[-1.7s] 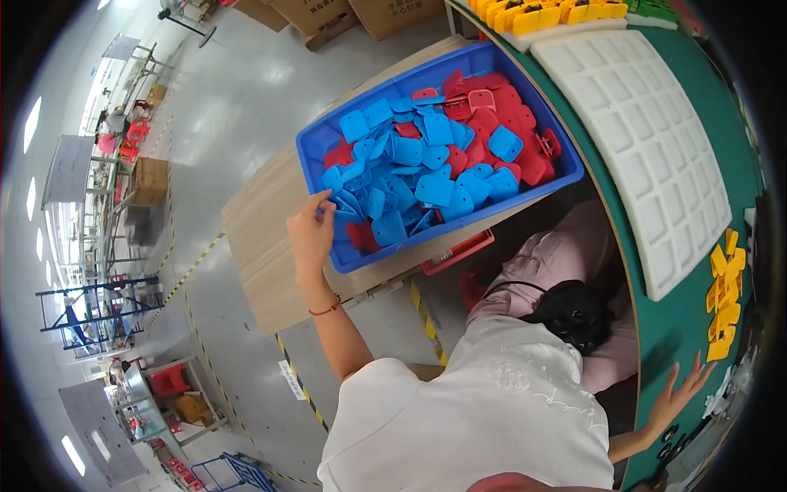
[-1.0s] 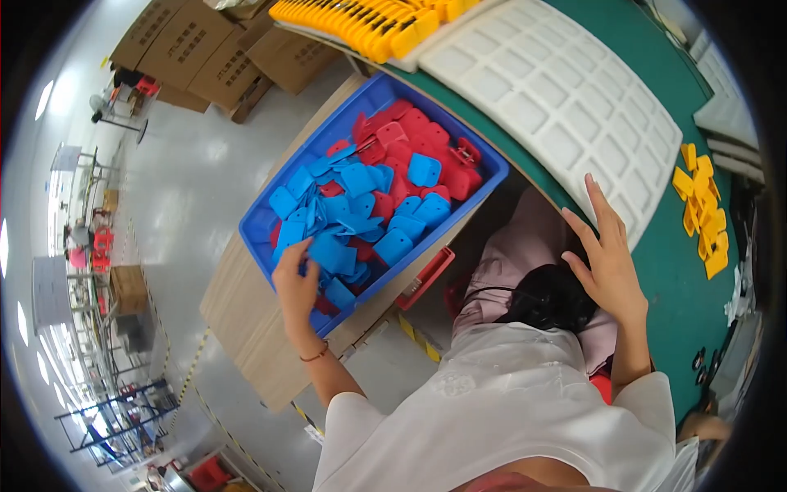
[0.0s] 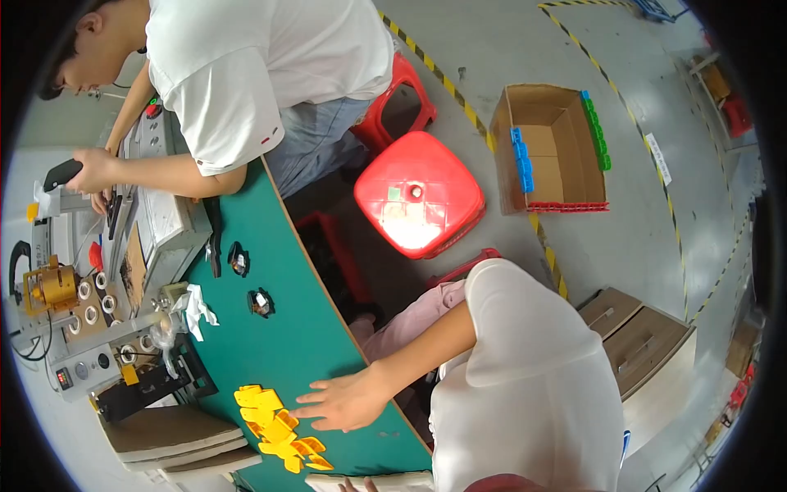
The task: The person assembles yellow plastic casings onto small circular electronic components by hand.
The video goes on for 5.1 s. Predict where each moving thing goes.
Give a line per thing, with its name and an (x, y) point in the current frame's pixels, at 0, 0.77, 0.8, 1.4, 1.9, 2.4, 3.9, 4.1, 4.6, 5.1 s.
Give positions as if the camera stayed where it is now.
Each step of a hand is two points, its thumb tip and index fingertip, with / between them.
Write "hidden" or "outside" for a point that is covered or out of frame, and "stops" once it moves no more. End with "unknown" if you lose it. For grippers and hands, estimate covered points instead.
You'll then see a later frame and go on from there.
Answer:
round black electronic component: (261, 303) (261, 303) (261, 303) (261, 303) (261, 303) (265, 280) (329, 456) stops
left hand: (369, 479)/(344, 477) (375, 457)/(348, 464) (371, 453)/(342, 462) (275, 426)/(257, 430) (293, 432)/(265, 433) (377, 455)/(347, 447) (332, 471)/(319, 457) (334, 469)/(319, 456) unknown
right hand: (351, 428)/(324, 421) (284, 385)/(243, 376) (272, 383)/(235, 374) (242, 393)/(238, 384) (252, 392)/(232, 388) (280, 291)/(243, 255) (321, 451)/(320, 445) (318, 453)/(317, 446) (325, 453)/(321, 447) (326, 452)/(322, 446)

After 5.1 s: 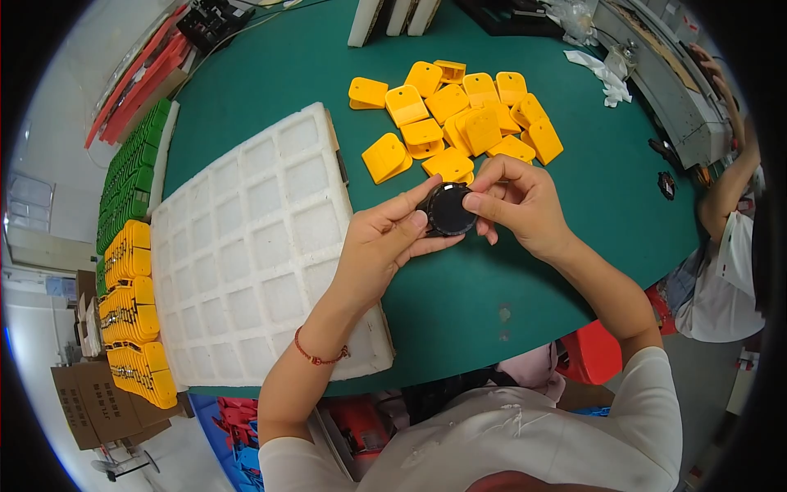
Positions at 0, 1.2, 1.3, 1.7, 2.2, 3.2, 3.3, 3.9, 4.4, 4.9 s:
round black electronic component: (448, 209) (457, 249) (455, 251) (447, 225) (448, 226) (447, 233) (447, 227) (440, 216) (427, 203) (411, 195)
yellow plastic clip: (482, 129) (482, 129) (482, 129) (482, 129) (482, 129) (482, 129) (482, 129) (490, 135) (475, 143) (465, 166)
right hand: (470, 202)/(477, 194) (471, 249)/(488, 244) (473, 248)/(490, 248) (464, 225)/(477, 201) (457, 222)/(459, 213) (454, 226)/(461, 224) (457, 220)/(457, 214) (499, 146)/(493, 123) (488, 158)/(492, 121) (483, 171)/(482, 142)

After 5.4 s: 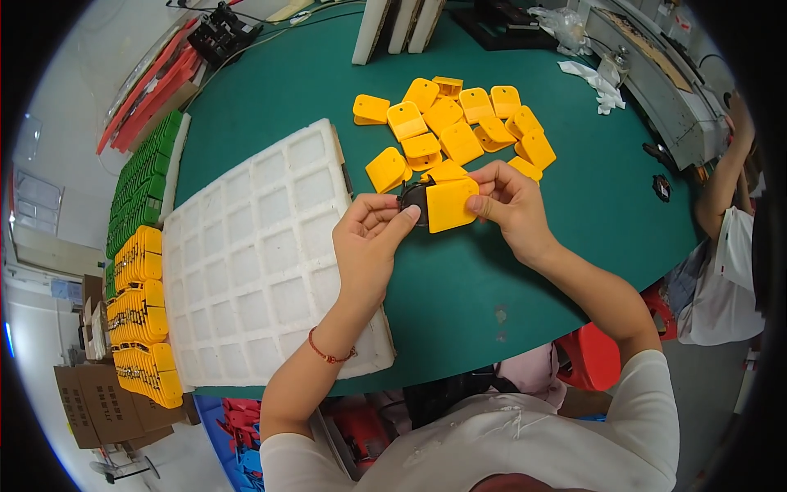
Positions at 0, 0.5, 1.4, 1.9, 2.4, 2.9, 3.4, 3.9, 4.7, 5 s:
round black electronic component: (419, 204) (381, 196) (426, 221) (425, 222) (428, 222) (367, 182) (162, 230) (163, 226) hidden hidden
round black electronic component: (662, 188) (662, 188) (662, 188) (662, 188) (662, 188) (662, 188) (662, 188) (662, 188) (648, 180) (629, 175)
yellow plastic clip: (453, 204) (409, 213) (420, 249) (419, 249) (420, 247) (361, 210) (166, 243) (167, 237) (160, 243) (160, 243)
yellow plastic clip: (445, 173) (445, 179) (449, 205) (448, 205) (449, 205) (391, 152) (166, 219) stops
left hand: (412, 212)/(399, 204) (373, 197)/(371, 177) (437, 234)/(425, 205) (439, 234)/(424, 207) (441, 235)/(426, 207) (372, 188)/(353, 163) (166, 224)/(154, 226) (169, 226)/(155, 230) (474, 343)/(490, 308) (485, 323)/(497, 297)
right hand: (464, 200)/(469, 183) (458, 202)/(458, 184) (465, 192)/(461, 185) (463, 198)/(460, 187) (465, 198)/(461, 188) (486, 189)/(463, 147) (479, 196)/(464, 158) (471, 210)/(458, 173) (637, 184)/(673, 171) (616, 177)/(637, 153)

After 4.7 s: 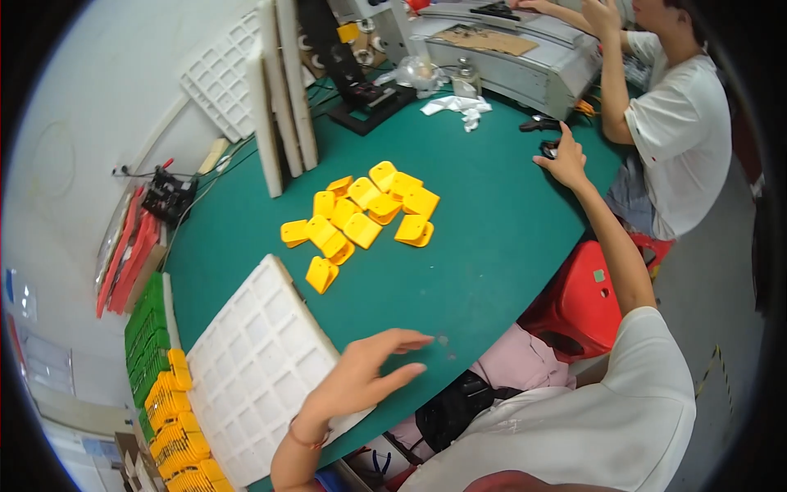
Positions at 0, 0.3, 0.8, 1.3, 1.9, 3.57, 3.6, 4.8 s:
round black electronic component: (550, 150) (524, 162) (368, 282) (361, 287) (352, 283) (360, 290) stops
left hand: (419, 362)/(423, 333) (428, 346)/(433, 324) (342, 275)/(375, 265) (336, 285)/(357, 272) (334, 290)/(346, 266) (365, 298)/(359, 276) (365, 298)/(358, 278) (374, 301)/(361, 281)
right hand: (540, 161)/(566, 126) (510, 173)/(521, 139) (364, 276)/(359, 258) (379, 272)/(377, 265) (373, 270)/(376, 264) (379, 284)/(388, 272) (380, 283)/(390, 271) (377, 292)/(371, 265)

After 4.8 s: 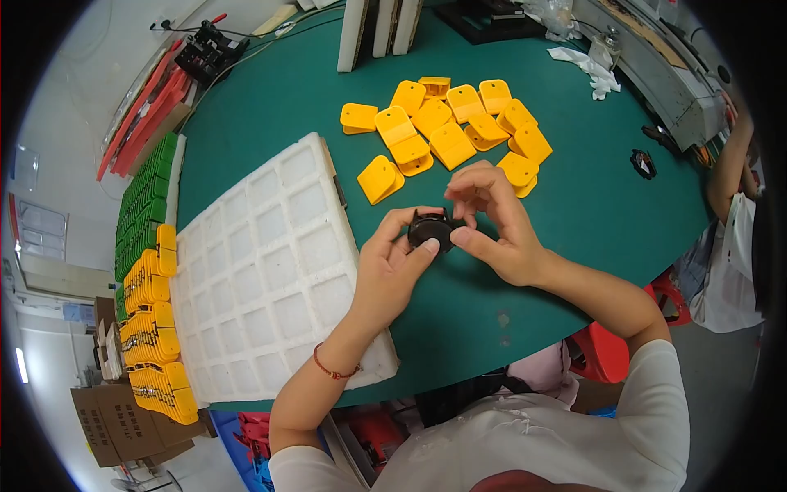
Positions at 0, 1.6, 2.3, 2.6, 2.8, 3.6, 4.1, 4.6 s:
round black electronic component: (430, 232) (421, 231) (422, 228) (421, 231) (417, 228) (392, 206) (389, 200) (361, 197)
yellow plastic clip: (451, 145) (451, 145) (460, 166) (455, 165) (446, 175) (443, 193) (423, 200) (386, 218)
yellow plastic clip: (518, 173) (518, 173) hidden hidden hidden hidden hidden (501, 176)
left hand: (438, 245)/(428, 213) (413, 232)/(406, 221) (411, 228)/(400, 221) (409, 230)/(396, 226) (406, 229)/(393, 226) (390, 213)/(375, 201) (384, 211)/(379, 192) (353, 208)/(372, 180)
right hand: (453, 239)/(455, 200) (454, 207)/(447, 170) (471, 173)/(463, 155) (469, 180)/(467, 169) (471, 183)/(456, 158) (462, 192)/(467, 180) (475, 187)/(462, 166) (510, 196)/(503, 164)

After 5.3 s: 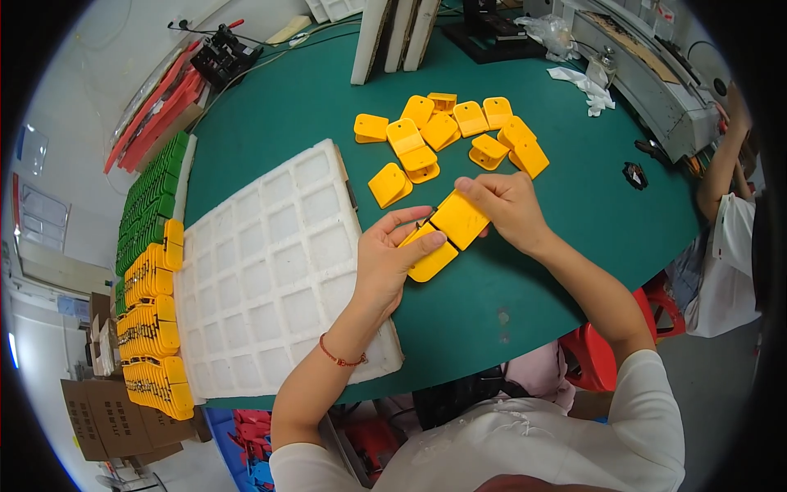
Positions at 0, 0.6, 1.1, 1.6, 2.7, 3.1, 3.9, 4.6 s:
round black electronic component: (438, 231) (438, 231) (441, 230) (344, 201) hidden hidden hidden hidden
round black electronic component: (635, 176) (635, 176) (635, 176) (635, 176) (635, 176) (635, 176) (541, 194) (426, 238)
yellow plastic clip: (429, 255) (428, 255) (432, 253) (336, 224) (174, 251) (175, 255) hidden hidden
yellow plastic clip: (461, 218) (462, 220) (466, 220) (354, 173) (174, 231) (173, 232) hidden hidden
left hand: (442, 236)/(428, 212) (442, 233)/(432, 213) (443, 234)/(433, 213) (336, 204)/(319, 185) (182, 244)/(153, 247) (187, 239)/(155, 232) (446, 251)/(468, 238) (390, 211)/(422, 211)
right hand: (462, 182)/(463, 205) (462, 189)/(461, 204) (463, 190)/(463, 205) (497, 166)/(469, 179) (470, 198)/(466, 184) (605, 194)/(652, 154) (531, 224)/(541, 134) (449, 218)/(448, 213)

